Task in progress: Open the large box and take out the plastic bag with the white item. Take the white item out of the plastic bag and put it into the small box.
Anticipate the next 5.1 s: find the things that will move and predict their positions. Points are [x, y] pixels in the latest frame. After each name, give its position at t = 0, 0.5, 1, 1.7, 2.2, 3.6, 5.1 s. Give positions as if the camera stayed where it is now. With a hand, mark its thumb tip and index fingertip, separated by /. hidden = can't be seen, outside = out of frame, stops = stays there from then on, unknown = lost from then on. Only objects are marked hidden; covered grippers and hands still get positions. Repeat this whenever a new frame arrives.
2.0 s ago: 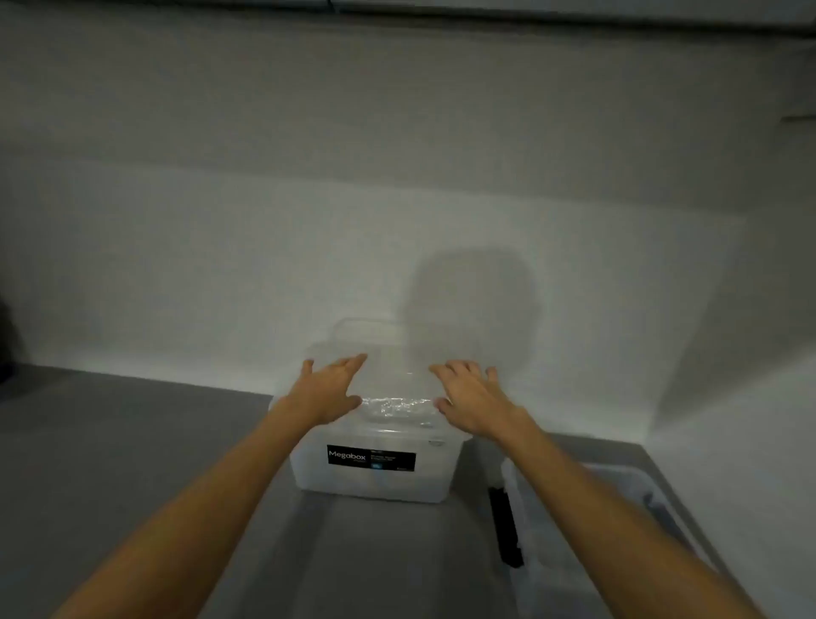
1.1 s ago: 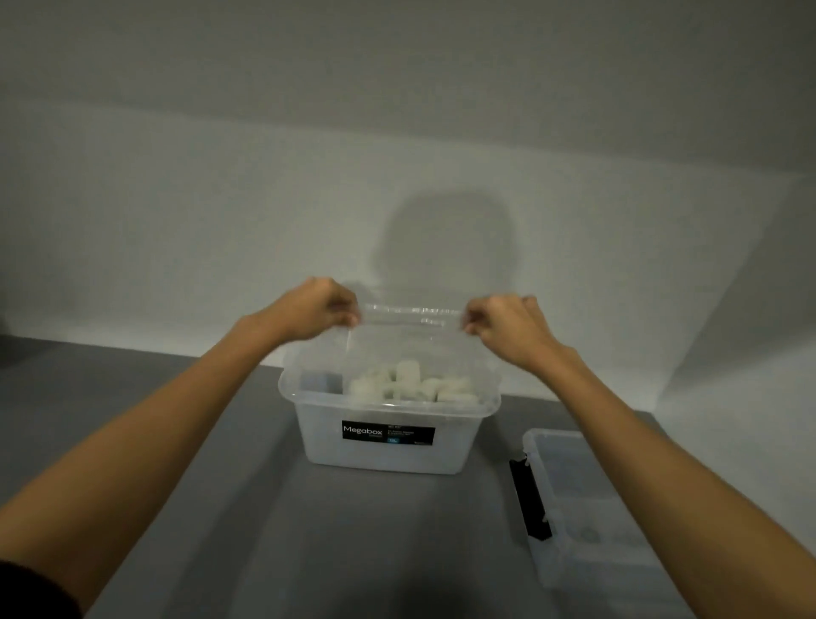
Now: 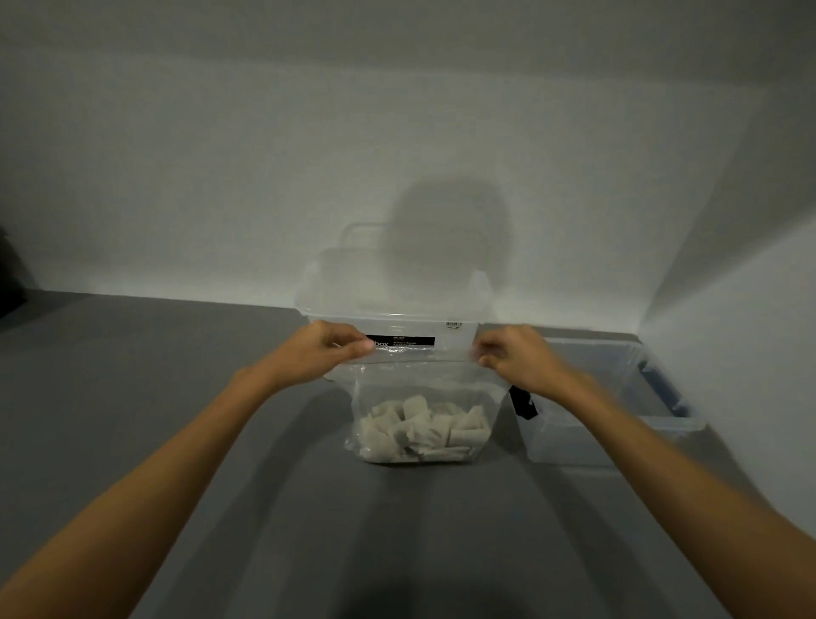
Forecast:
clear zip bag of tea bags: [421, 411] [419, 420] [422, 412] [428, 417] [420, 414] [410, 427] [417, 440]
left hand: [371, 344]/[374, 349] [348, 370]/[348, 365] [359, 331]/[357, 333] [380, 344]/[376, 359] [338, 325]/[333, 346] [382, 426]/[362, 396] [375, 455]/[394, 417]
right hand: [483, 360]/[475, 356] [457, 347]/[443, 337] [394, 348]/[392, 342] [398, 354]/[396, 349] [402, 369]/[403, 373] [457, 414]/[451, 407] [454, 461]/[440, 401]

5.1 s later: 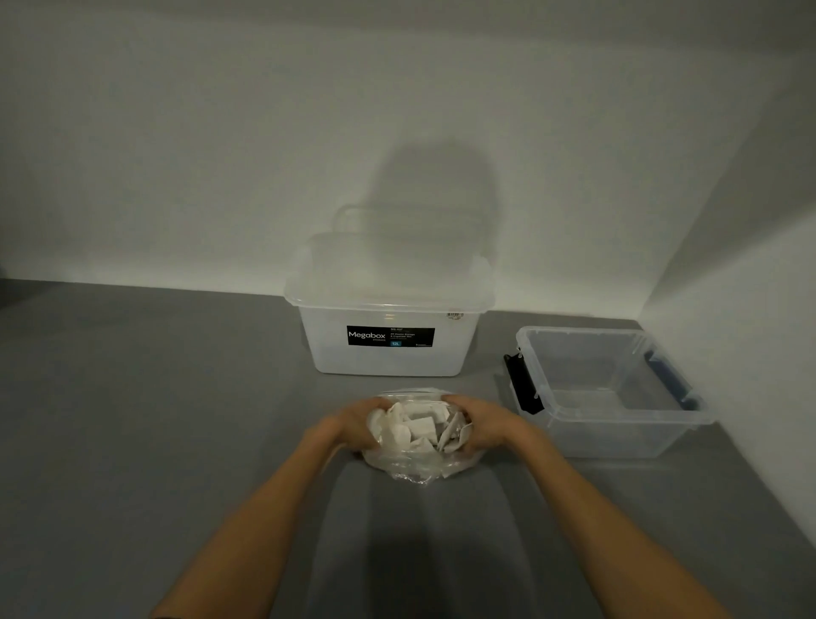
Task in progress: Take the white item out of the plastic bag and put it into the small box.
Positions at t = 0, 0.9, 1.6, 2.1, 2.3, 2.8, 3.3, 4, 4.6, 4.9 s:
white tea bag: hidden [447, 395] [411, 396] [412, 371] [480, 384] [585, 319] [636, 314] [570, 364] [551, 384] [545, 382]
white tea bag: hidden hidden [445, 431] [470, 392] [510, 396] [614, 328] [683, 324] [615, 363] [572, 382] [569, 379]
left hand: [374, 452]/[392, 412] [420, 380]/[429, 375] [406, 384]/[410, 379] [404, 367]/[416, 367] [492, 393]/[488, 380] [598, 329]/[599, 323] [662, 329]/[658, 316] [569, 350]/[570, 350] [537, 357]/[537, 362] [540, 358]/[539, 362]
right hand: [457, 458]/[441, 394] [458, 380]/[453, 380] [459, 422]/[445, 421] [471, 378]/[469, 376] [497, 380]/[495, 370] [599, 296]/[598, 301] [650, 291]/[645, 293] [610, 347]/[610, 351] [577, 367]/[580, 377] [572, 364]/[583, 371]

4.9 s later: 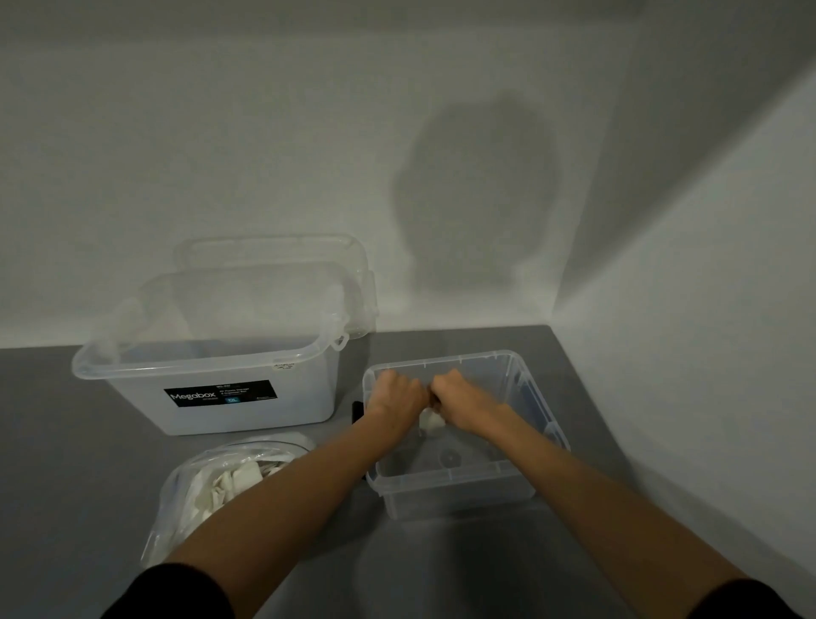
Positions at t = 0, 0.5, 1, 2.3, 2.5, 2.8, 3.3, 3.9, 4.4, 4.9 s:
white tea bag: [411, 424] [401, 421] [390, 419] stops
white tea bag: [432, 420] [431, 419] [419, 422] [413, 423] [413, 425] [416, 415] stops
white tea bag: hidden hidden hidden hidden hidden hidden hidden hidden [216, 474] [189, 488]
left hand: [401, 397]/[403, 401] [394, 384]/[401, 390] [377, 368]/[366, 374] [348, 391]/[337, 398] [345, 399]/[332, 405] [340, 403]/[328, 408] [283, 405]/[276, 410] [210, 494]/[219, 492] [205, 495]/[209, 483] [181, 476]/[188, 477]
right hand: [443, 398]/[446, 410] [440, 397]/[436, 401] [431, 396]/[425, 393] [426, 390]/[421, 396] [424, 391]/[416, 393] [431, 391]/[429, 397] [384, 347]/[391, 359] [255, 483]/[250, 484] [233, 479]/[227, 482] [248, 498]/[239, 506]

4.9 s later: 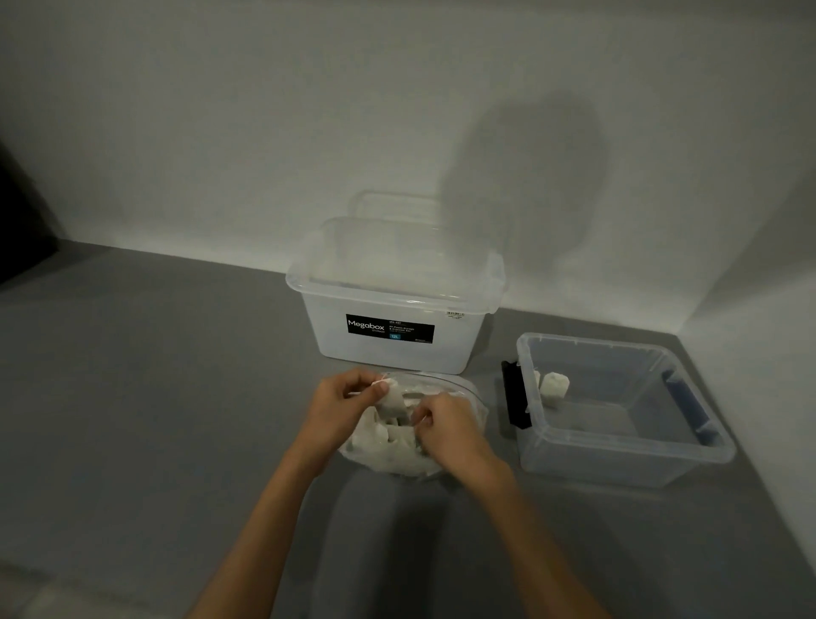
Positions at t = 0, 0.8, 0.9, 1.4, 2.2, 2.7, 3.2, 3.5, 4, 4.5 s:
white tea bag: [390, 396] [413, 383] [427, 378] [505, 376] [618, 373] [599, 382] [578, 400] stops
white tea bag: hidden [445, 368] [452, 361] [544, 345] [659, 363] [633, 381] [607, 402] [601, 400] stops
left hand: [386, 384]/[390, 387] [401, 377]/[412, 372] [427, 368]/[436, 362] [537, 347]/[535, 353] [645, 353]/[640, 355] [604, 366]/[606, 358] [585, 376]/[583, 377] [574, 377]/[578, 368] [579, 371]/[583, 358] [584, 376]/[587, 369]
right hand: [422, 418]/[412, 423] [454, 390]/[446, 384] [456, 387]/[449, 376] [526, 376]/[517, 374] [650, 325]/[649, 329] [648, 357]/[633, 360] [624, 379]/[612, 379] [622, 372]/[609, 372] [613, 366]/[603, 362] [617, 374]/[607, 371]

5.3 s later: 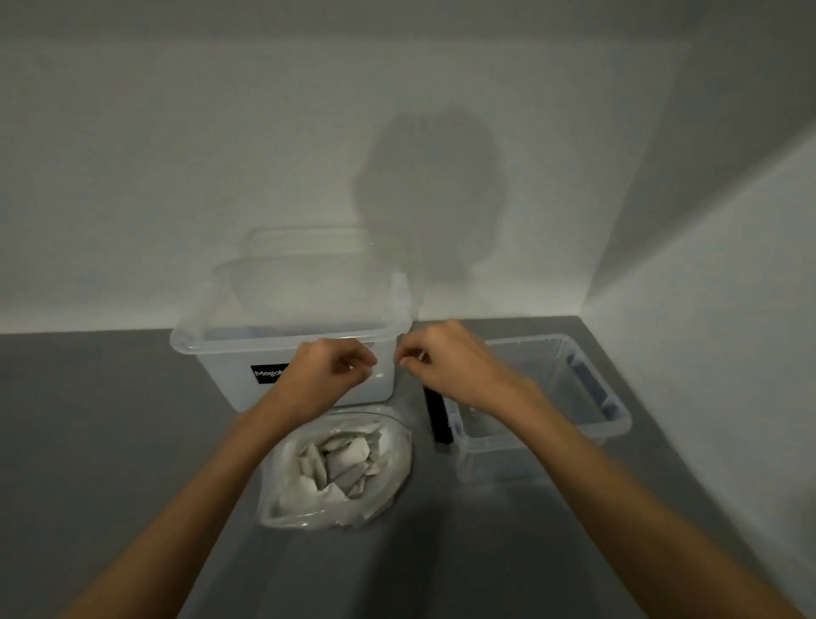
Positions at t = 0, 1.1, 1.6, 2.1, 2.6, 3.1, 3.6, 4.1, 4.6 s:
white tea bag: hidden [352, 456] [329, 417] [321, 419] [326, 408] [389, 347] [505, 348] [539, 358] [499, 350]
white tea bag: hidden hidden hidden hidden [370, 405] [407, 369] [497, 371] [568, 330] [542, 390]
left hand: [368, 369]/[374, 364] [341, 436]/[358, 424] [321, 415]/[326, 416] [317, 409]/[320, 413] [320, 401]/[315, 386] [395, 382]/[399, 356] [495, 353]/[500, 359] [531, 348]/[534, 346] [479, 339]/[492, 337]
right hand: [406, 356]/[395, 361] [359, 445]/[364, 450] [371, 425]/[375, 441] [359, 444]/[356, 448] [388, 399]/[381, 395] [418, 383]/[407, 378] [517, 363]/[525, 342] [586, 313]/[578, 308] [545, 362]/[536, 366]

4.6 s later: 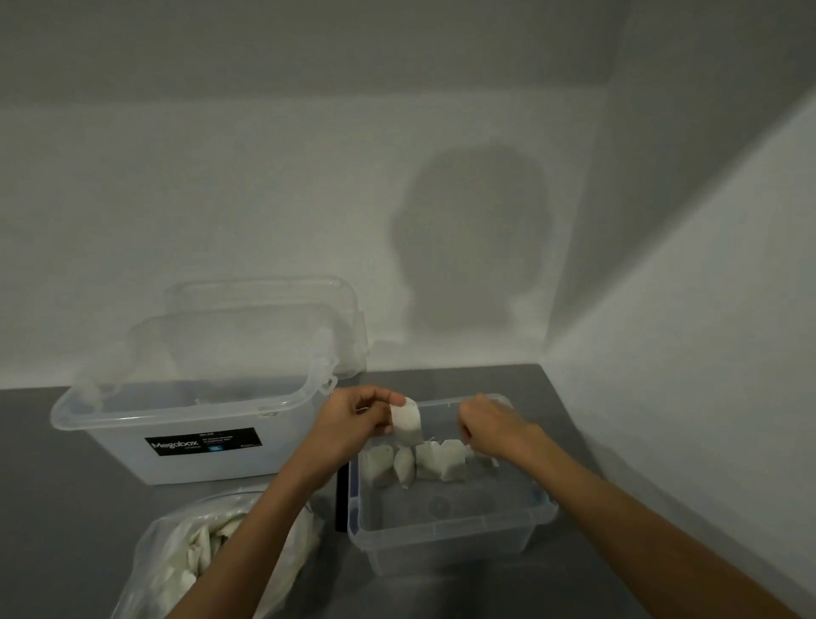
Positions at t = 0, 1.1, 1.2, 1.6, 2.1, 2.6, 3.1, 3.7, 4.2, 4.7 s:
white tea bag: [405, 422] [409, 461] [411, 461] [456, 442] [490, 461] [488, 466] stops
left hand: [387, 407]/[403, 405] [405, 436]/[413, 435] [410, 436]/[416, 432] [448, 425]/[448, 419] [483, 446]/[482, 448] [478, 440]/[480, 419] [401, 399]/[402, 396] [204, 524]/[212, 533] [197, 529]/[221, 523] [187, 529]/[188, 524]
right hand: [477, 427]/[470, 430] [447, 409]/[459, 425] [424, 434]/[426, 435] [468, 418]/[465, 421] [504, 420]/[496, 407] [502, 418]/[495, 404] [457, 400]/[451, 381] [246, 517]/[243, 521] [231, 551]/[234, 533] [214, 499]/[208, 488]

